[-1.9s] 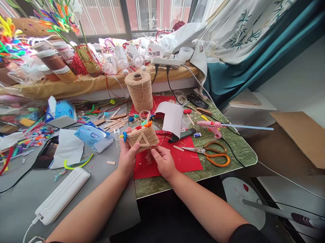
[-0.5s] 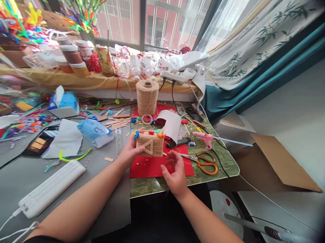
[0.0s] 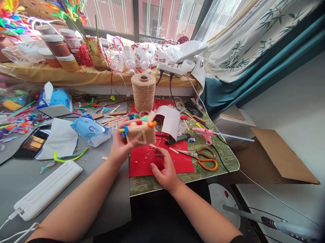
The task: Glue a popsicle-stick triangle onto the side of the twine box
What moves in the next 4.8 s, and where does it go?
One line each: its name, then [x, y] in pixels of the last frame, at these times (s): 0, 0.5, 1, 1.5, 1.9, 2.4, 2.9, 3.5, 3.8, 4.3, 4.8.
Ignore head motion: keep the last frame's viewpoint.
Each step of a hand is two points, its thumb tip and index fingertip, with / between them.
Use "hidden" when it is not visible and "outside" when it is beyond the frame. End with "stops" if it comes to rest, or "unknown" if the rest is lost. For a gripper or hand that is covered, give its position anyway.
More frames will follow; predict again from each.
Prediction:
twine-wrapped box with flowers: [140, 132] [136, 127] [145, 134] [156, 139] [155, 144] [152, 140] [145, 133] [146, 132] stops
popsicle-stick triangle: [142, 138] [140, 132] [149, 140] hidden hidden hidden [149, 141] [146, 141] [150, 140] [151, 137] [150, 137]
left hand: [139, 141]/[131, 125] [139, 136]/[126, 123] [146, 144]/[136, 129] [151, 155]/[146, 129] [150, 155]/[146, 139] [148, 150]/[143, 137] [145, 144]/[139, 130] [146, 144]/[140, 132] [147, 144]/[143, 133] [149, 144]/[142, 129] [149, 144]/[144, 128]
right hand: [153, 165]/[157, 149] [146, 179]/[139, 174] [157, 146]/[166, 132] [169, 141]/[170, 133] [168, 141]/[166, 136] [170, 139]/[168, 138] [156, 145]/[155, 140] [150, 147]/[149, 138] [152, 146]/[151, 141] stops

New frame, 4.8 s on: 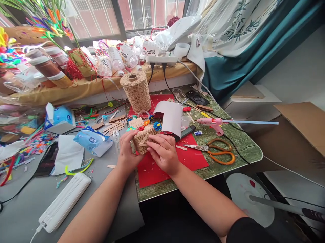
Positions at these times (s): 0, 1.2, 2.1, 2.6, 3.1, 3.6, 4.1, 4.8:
twine-wrapped box with flowers: [143, 136] [141, 136] [138, 133] [136, 133] [138, 132] stops
left hand: [148, 147]/[137, 133] [146, 147]/[132, 132] [141, 144]/[131, 132] [139, 142]/[130, 131] [140, 142]/[129, 131] [141, 143]/[132, 133] [140, 142]/[132, 134] [136, 149]/[137, 138]
right hand: [150, 150]/[145, 143] [145, 157]/[141, 143] [150, 154]/[140, 143] [148, 156]/[141, 143] [147, 158]/[140, 143] [149, 156]/[141, 141] [147, 157]/[140, 141] [144, 161]/[139, 147]

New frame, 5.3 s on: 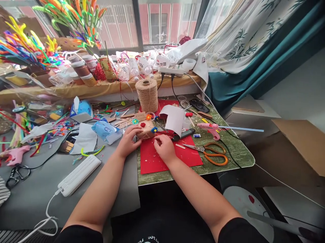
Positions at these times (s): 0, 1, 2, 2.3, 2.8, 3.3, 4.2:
right hand: [156, 141]/[153, 140] [151, 137]/[154, 139] [151, 134]/[153, 137] stops

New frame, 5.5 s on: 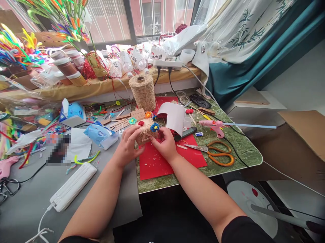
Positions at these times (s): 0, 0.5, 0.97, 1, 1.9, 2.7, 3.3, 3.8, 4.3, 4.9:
twine-wrapped box with flowers: [145, 128] [143, 136] [140, 136] [141, 136] [141, 134] stops
left hand: [144, 144]/[143, 131] [146, 147]/[140, 132] [144, 146]/[139, 131] [144, 146]/[139, 131] [143, 146]/[144, 137] [143, 146]/[143, 137] [142, 145]/[141, 137] [139, 140]/[140, 136] stops
right hand: [152, 137]/[156, 132] [153, 140]/[155, 133] [151, 142]/[146, 139] [151, 142]/[146, 139] [150, 140]/[148, 135] stops

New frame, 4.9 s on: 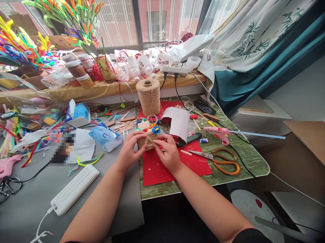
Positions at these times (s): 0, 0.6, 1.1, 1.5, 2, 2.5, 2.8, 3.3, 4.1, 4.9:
popsicle-stick triangle: [149, 142] [150, 143] [150, 142] [149, 142] [150, 143] hidden hidden hidden [163, 172] [177, 153]
pink hot glue gun: [219, 132] [219, 132] [219, 132] [219, 132] [219, 132] [219, 132] [221, 132] [238, 136] [215, 177] [209, 157]
left hand: [146, 145]/[147, 136] [146, 145]/[147, 137] [146, 145]/[145, 136] [147, 147]/[148, 138] [147, 147]/[148, 140] [147, 147]/[151, 143] [146, 147]/[153, 145] [145, 151]/[145, 151] [167, 179]/[163, 170] [178, 159]/[177, 149]
right hand: [156, 146]/[153, 141] [155, 146]/[153, 142] [155, 146]/[153, 141] [155, 146]/[153, 141] [187, 153]/[185, 149] [230, 140]/[240, 135] [218, 137]/[222, 131] [233, 142]/[235, 137] [208, 180]/[203, 173] [201, 163]/[191, 152]

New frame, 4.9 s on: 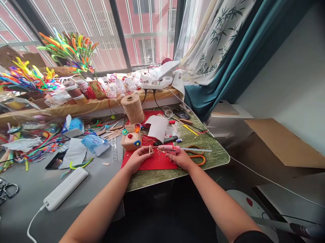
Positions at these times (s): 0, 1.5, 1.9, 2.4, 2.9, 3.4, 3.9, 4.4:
pink hot glue gun: [170, 149] [169, 150] [169, 150] [171, 150] [183, 144] [192, 146] [211, 133] [167, 152]
right hand: [166, 155]/[162, 149] [165, 155]/[161, 148] [165, 155]/[161, 148] [166, 155]/[162, 148] [177, 146]/[175, 148] [187, 145]/[185, 148] [207, 134]/[205, 137] [163, 157]/[158, 150]

